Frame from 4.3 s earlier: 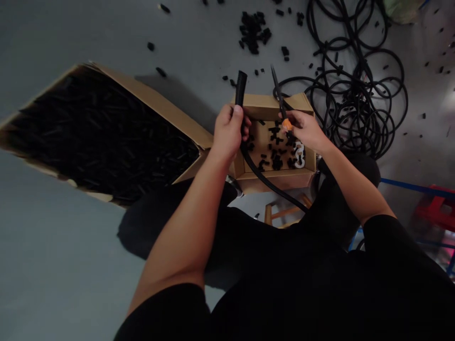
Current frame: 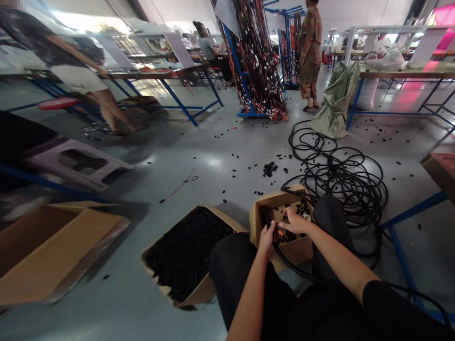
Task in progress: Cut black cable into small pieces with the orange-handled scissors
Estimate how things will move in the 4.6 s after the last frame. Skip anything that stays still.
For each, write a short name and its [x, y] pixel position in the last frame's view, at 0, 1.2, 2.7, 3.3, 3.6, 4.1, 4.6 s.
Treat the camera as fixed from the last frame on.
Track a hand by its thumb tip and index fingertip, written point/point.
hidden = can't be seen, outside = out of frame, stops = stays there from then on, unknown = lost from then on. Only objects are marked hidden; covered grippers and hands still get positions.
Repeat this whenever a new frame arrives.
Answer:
long black corrugated cable: hidden [273, 254] hidden [268, 238] [269, 240] [267, 244] [271, 238]
orange-handled scissors: [279, 225] [283, 221] [286, 213] [288, 217] [290, 221] [289, 222] [289, 217]
right hand: [280, 224]/[283, 216] [287, 227]/[287, 220] [287, 220]/[292, 213] [291, 225]/[293, 217] [292, 228]/[293, 217] [290, 231]/[293, 220] [288, 226]/[293, 217]

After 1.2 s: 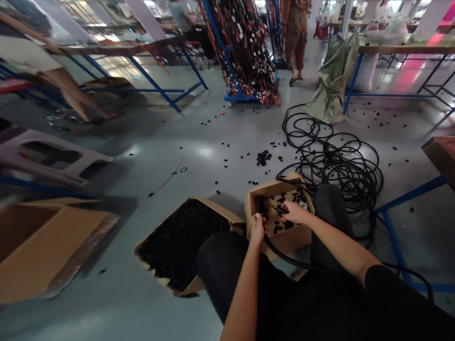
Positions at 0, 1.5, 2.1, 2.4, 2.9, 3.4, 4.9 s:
long black corrugated cable: [269, 244] hidden [262, 230] [264, 232] [262, 236] [266, 229] [263, 234]

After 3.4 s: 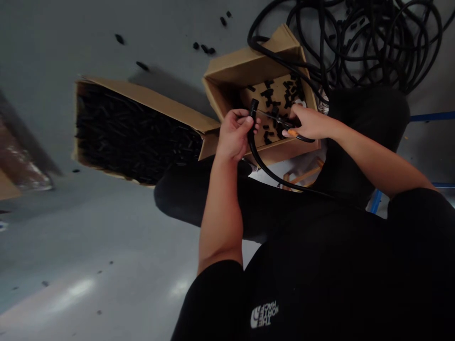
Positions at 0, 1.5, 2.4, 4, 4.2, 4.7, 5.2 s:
long black corrugated cable: [255, 153] [253, 170] [260, 144] [259, 140] [262, 146] [259, 153] [257, 161]
orange-handled scissors: [279, 121] [283, 137] [281, 128] [287, 123] [283, 127] [279, 120] [278, 123]
left hand: [255, 113]/[246, 115] [269, 134]/[263, 140] [251, 107]/[250, 115] [249, 103]/[246, 114] [255, 109]/[251, 118] [267, 112]/[256, 120] [264, 123]/[255, 123]
right hand: [280, 138]/[287, 121] [283, 148]/[285, 130] [282, 140]/[285, 122] [285, 136]/[289, 122] [286, 140]/[288, 125] [282, 133]/[288, 122] [278, 139]/[286, 124]

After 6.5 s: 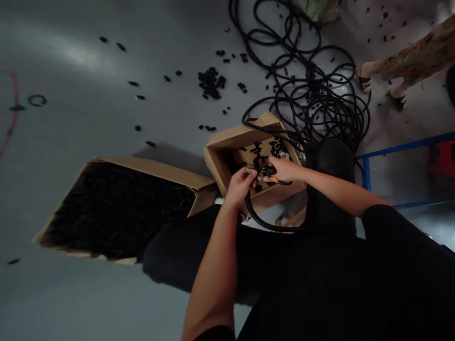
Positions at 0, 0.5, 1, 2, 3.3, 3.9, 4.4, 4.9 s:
long black corrugated cable: [251, 209] [254, 207] [255, 197] [253, 200] [260, 188] [255, 207] [260, 197] [263, 189]
orange-handled scissors: [266, 172] [269, 174] [268, 169] [266, 170] [267, 173] [270, 182] [270, 174] [272, 178]
left hand: [260, 170]/[251, 175] [264, 176]/[255, 176] [257, 166]/[249, 170] [258, 167]/[250, 175] [252, 165]/[249, 172] [259, 182]/[253, 187] [261, 167]/[253, 174] [252, 169]/[246, 173]
right hand: [267, 180]/[268, 169] [269, 182]/[270, 169] [269, 177]/[273, 168] [268, 178]/[272, 168] [272, 181]/[274, 172] [269, 188]/[266, 173] [274, 179]/[275, 172] [277, 186]/[274, 175]

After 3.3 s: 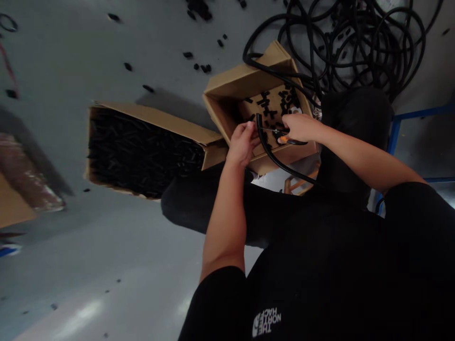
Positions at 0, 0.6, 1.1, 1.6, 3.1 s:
long black corrugated cable: [267, 149] [259, 173] [266, 160] [270, 151] [270, 180]
orange-handled scissors: [277, 132] [279, 143] [279, 133] [282, 138] [283, 135]
left hand: [259, 119]/[255, 128] [265, 141]/[260, 146] [270, 123]/[260, 132] [258, 124]/[252, 129] [275, 138]/[274, 138]
right hand: [282, 141]/[284, 131] [278, 149]/[274, 131] [284, 139]/[286, 131] [287, 148]/[285, 135] [278, 148]/[289, 143]

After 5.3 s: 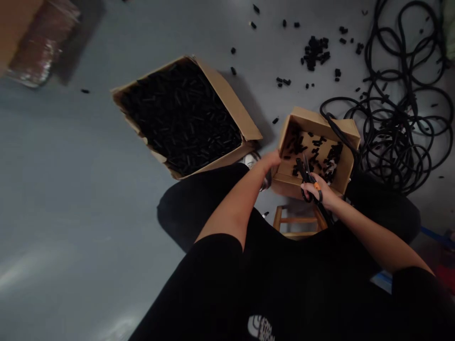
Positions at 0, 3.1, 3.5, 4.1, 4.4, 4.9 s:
long black corrugated cable: [325, 214] [332, 201] [305, 160] [288, 184] [290, 187] [280, 194]
orange-handled scissors: [309, 177] [320, 147] [332, 154] [327, 159] [328, 154] [327, 169]
left hand: [282, 161]/[279, 154] [321, 147]/[309, 148] [314, 98]/[290, 110] [323, 151]/[313, 146] [321, 151]/[318, 147] [322, 163]/[312, 165]
right hand: [296, 184]/[306, 181] [309, 156]/[321, 152] [312, 156]/[326, 157] [314, 162]/[323, 161] [314, 157]/[328, 159] [313, 176]/[325, 168]

